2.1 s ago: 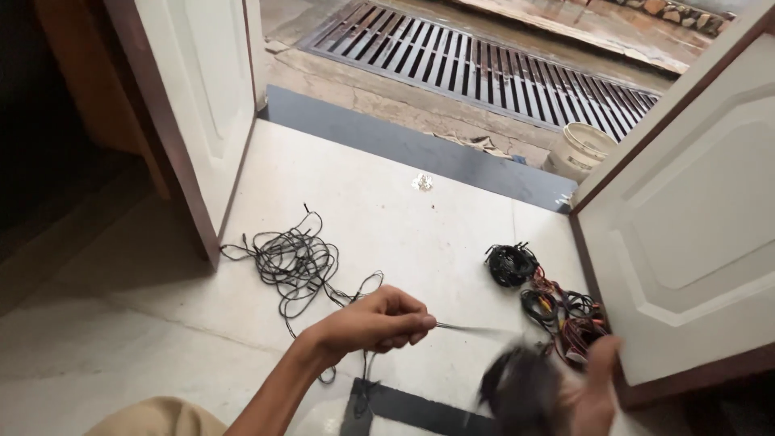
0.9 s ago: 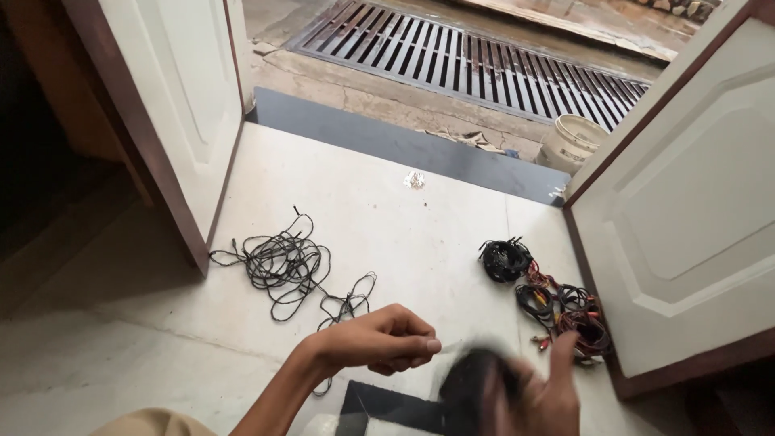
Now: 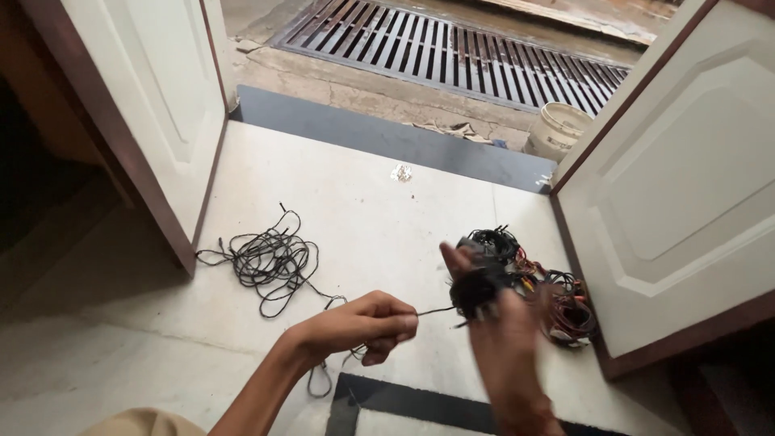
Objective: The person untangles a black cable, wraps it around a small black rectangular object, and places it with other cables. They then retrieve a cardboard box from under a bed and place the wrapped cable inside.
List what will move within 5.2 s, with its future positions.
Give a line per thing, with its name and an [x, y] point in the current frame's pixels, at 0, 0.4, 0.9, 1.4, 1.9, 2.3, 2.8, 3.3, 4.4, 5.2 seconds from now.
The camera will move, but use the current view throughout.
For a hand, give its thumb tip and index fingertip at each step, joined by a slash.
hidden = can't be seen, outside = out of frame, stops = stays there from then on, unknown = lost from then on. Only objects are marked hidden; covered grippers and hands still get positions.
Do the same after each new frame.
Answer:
black cable with small rectangular box: [480, 288] [521, 282] [515, 278] [444, 317] [548, 289] [456, 360] [438, 367] [445, 355] [485, 343] [523, 237]
left hand: [418, 323]/[389, 342] [414, 323]/[385, 339] [419, 310]/[396, 332] [424, 351]/[411, 370] [423, 346]/[397, 364] [409, 320]/[383, 340] [413, 328]/[389, 346] [407, 350]/[377, 352] [407, 195]/[396, 213] [469, 278]/[412, 281]
right hand: [550, 287]/[472, 284] [605, 297]/[521, 255] [586, 280]/[494, 268] [447, 320]/[435, 338] [652, 301]/[540, 260] [565, 292]/[456, 299] [450, 333]/[426, 372] [478, 314]/[454, 381] [576, 270]/[477, 321] [539, 220]/[486, 230]

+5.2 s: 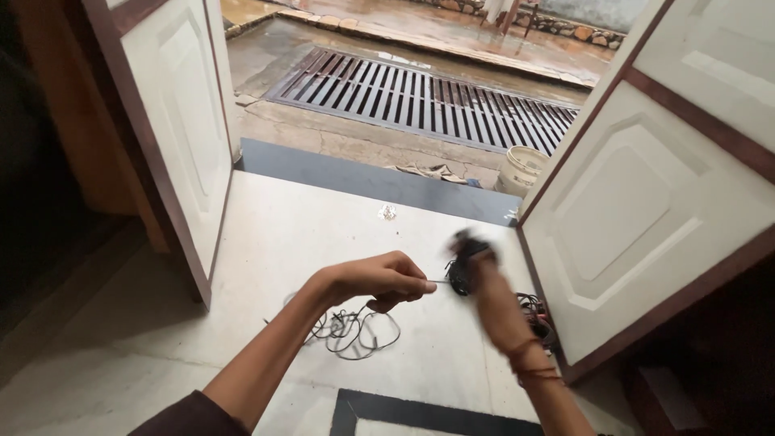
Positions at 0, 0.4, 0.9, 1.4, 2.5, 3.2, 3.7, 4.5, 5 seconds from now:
black cable with small rectangular box: [473, 257] [509, 242] [497, 245] [490, 283] [472, 242] [457, 325] [460, 345] [493, 258] [503, 267]
left hand: [435, 289]/[393, 293] [431, 278]/[395, 297] [436, 309]/[398, 312] [410, 298]/[387, 308] [422, 273]/[390, 288] [416, 282]/[381, 289] [416, 280]/[378, 286] [423, 293]/[385, 304] [424, 300]/[386, 313]
right hand: [481, 244]/[450, 254] [585, 248]/[489, 238] [595, 248]/[486, 218] [580, 274]/[492, 271] [495, 235]/[458, 229] [458, 272]/[431, 333] [467, 274]/[460, 324] [543, 242]/[459, 262] [579, 261]/[480, 264]

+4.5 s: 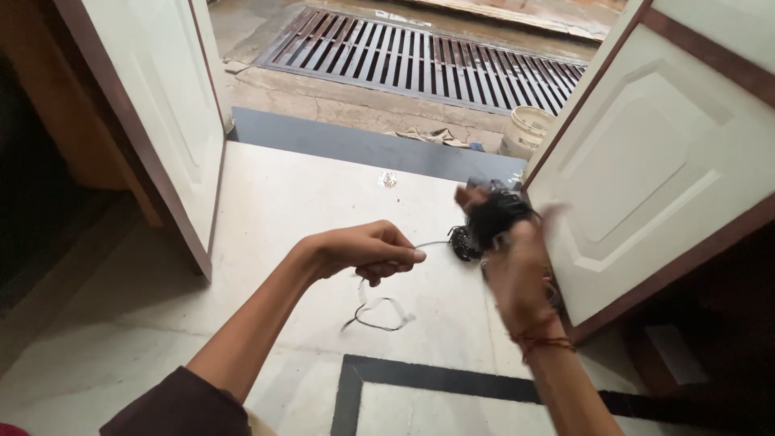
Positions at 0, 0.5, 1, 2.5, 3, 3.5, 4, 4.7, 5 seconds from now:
black cable with small rectangular box: [499, 216] [510, 224] [508, 232] [379, 356] [391, 348] [400, 329] [399, 316] [395, 303] [376, 290]
left hand: [425, 253]/[385, 265] [426, 260]/[386, 274] [423, 248]/[397, 272] [372, 356]/[395, 333] [389, 356]/[403, 331] [405, 334]/[403, 316] [408, 322]/[402, 305] [405, 297]/[398, 299] [379, 272]/[382, 281]
right hand: [553, 197]/[463, 221] [592, 216]/[485, 221] [598, 232]/[528, 205] [405, 337]/[389, 355] [444, 306]/[403, 354] [439, 280]/[399, 330] [432, 277]/[407, 317] [449, 280]/[423, 289] [443, 287]/[423, 287]

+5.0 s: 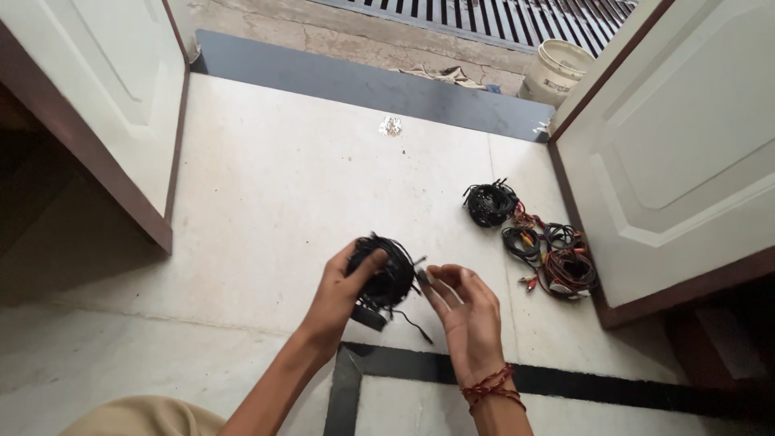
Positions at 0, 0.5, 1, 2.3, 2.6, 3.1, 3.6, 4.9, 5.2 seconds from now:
black cable with small rectangular box: [381, 274] [345, 248] [384, 271] [413, 291] [410, 293] [394, 300] [392, 301] [416, 302] [476, 273]
left hand: [385, 251]/[389, 262] [344, 225]/[349, 243] [392, 265]/[387, 259] [388, 283]/[394, 269] [395, 283]/[383, 257] [373, 250]/[363, 244] [371, 244]/[365, 240] [409, 277]/[421, 301] [405, 270]/[403, 281]
right hand: [464, 268]/[438, 267] [428, 314]/[416, 315] [414, 295]/[410, 282] [425, 295]/[426, 286] [452, 277]/[440, 269] [412, 297]/[416, 284] [368, 311]/[390, 269] [400, 320]/[415, 275] [457, 284]/[471, 250]

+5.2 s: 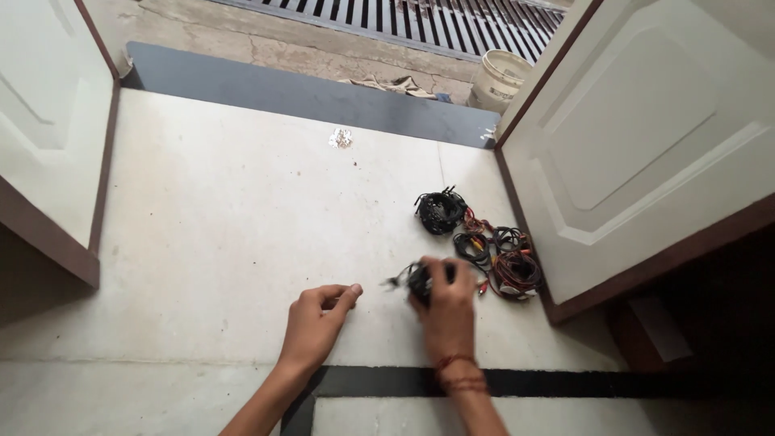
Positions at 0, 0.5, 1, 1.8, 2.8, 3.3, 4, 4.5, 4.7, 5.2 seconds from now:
black cable with small rectangular box: [431, 282] [444, 271] stops
left hand: [357, 287]/[357, 298] [350, 292]/[318, 256] [387, 379]/[358, 315] outside/[448, 392] outside outside outside outside outside outside
right hand: [411, 296]/[422, 261] [422, 312]/[463, 243] outside/[503, 391] outside/[522, 396] outside outside outside outside outside outside

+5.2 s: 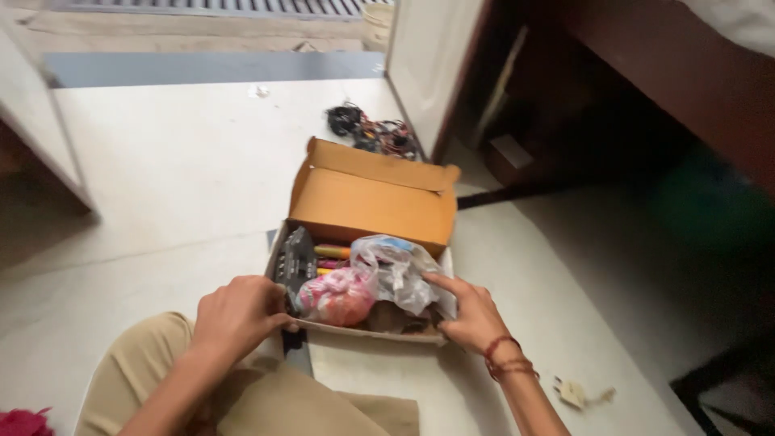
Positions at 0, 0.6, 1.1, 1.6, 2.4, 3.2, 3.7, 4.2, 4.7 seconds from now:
black cable with small rectangular box: [346, 154] [346, 154] [346, 154] [346, 154] [337, 155] [238, 165] [232, 165] [221, 165] [228, 161]
coiled black string lights: [344, 120] [344, 120] [344, 120] [344, 120] [344, 120] [344, 120] [334, 120] [278, 183] [279, 196]
bundle of red and black AV cables: [387, 137] [387, 137] [387, 137] [387, 137] [387, 137] [387, 137] [387, 137] [387, 137] [366, 138]
open cardboard box: [363, 260] [235, 186] [214, 170] [228, 182] stops
clear crumpled plastic bag: [397, 271] [258, 175] [215, 152] [154, 170] [160, 168] [172, 173] [163, 165] [169, 169] [169, 169]
pink plastic packet: [335, 297] [212, 211] [173, 187] [187, 184] [207, 180] [216, 183] [194, 199] [171, 215] [171, 215]
left hand: [290, 327]/[274, 319] [183, 250]/[166, 248] [168, 203]/[139, 212] [200, 230]/[189, 162] [212, 203]/[208, 185] [230, 205]/[199, 171] [232, 186]/[219, 158] [247, 191]/[248, 145] [255, 187]/[261, 180]
right hand: [446, 322]/[427, 274] [324, 210]/[302, 184] [271, 187]/[254, 148] [216, 223]/[190, 196] [320, 164]/[310, 122] [316, 94]/[307, 83] [317, 115]/[320, 103] [291, 163]/[283, 153] [346, 151]/[352, 131]

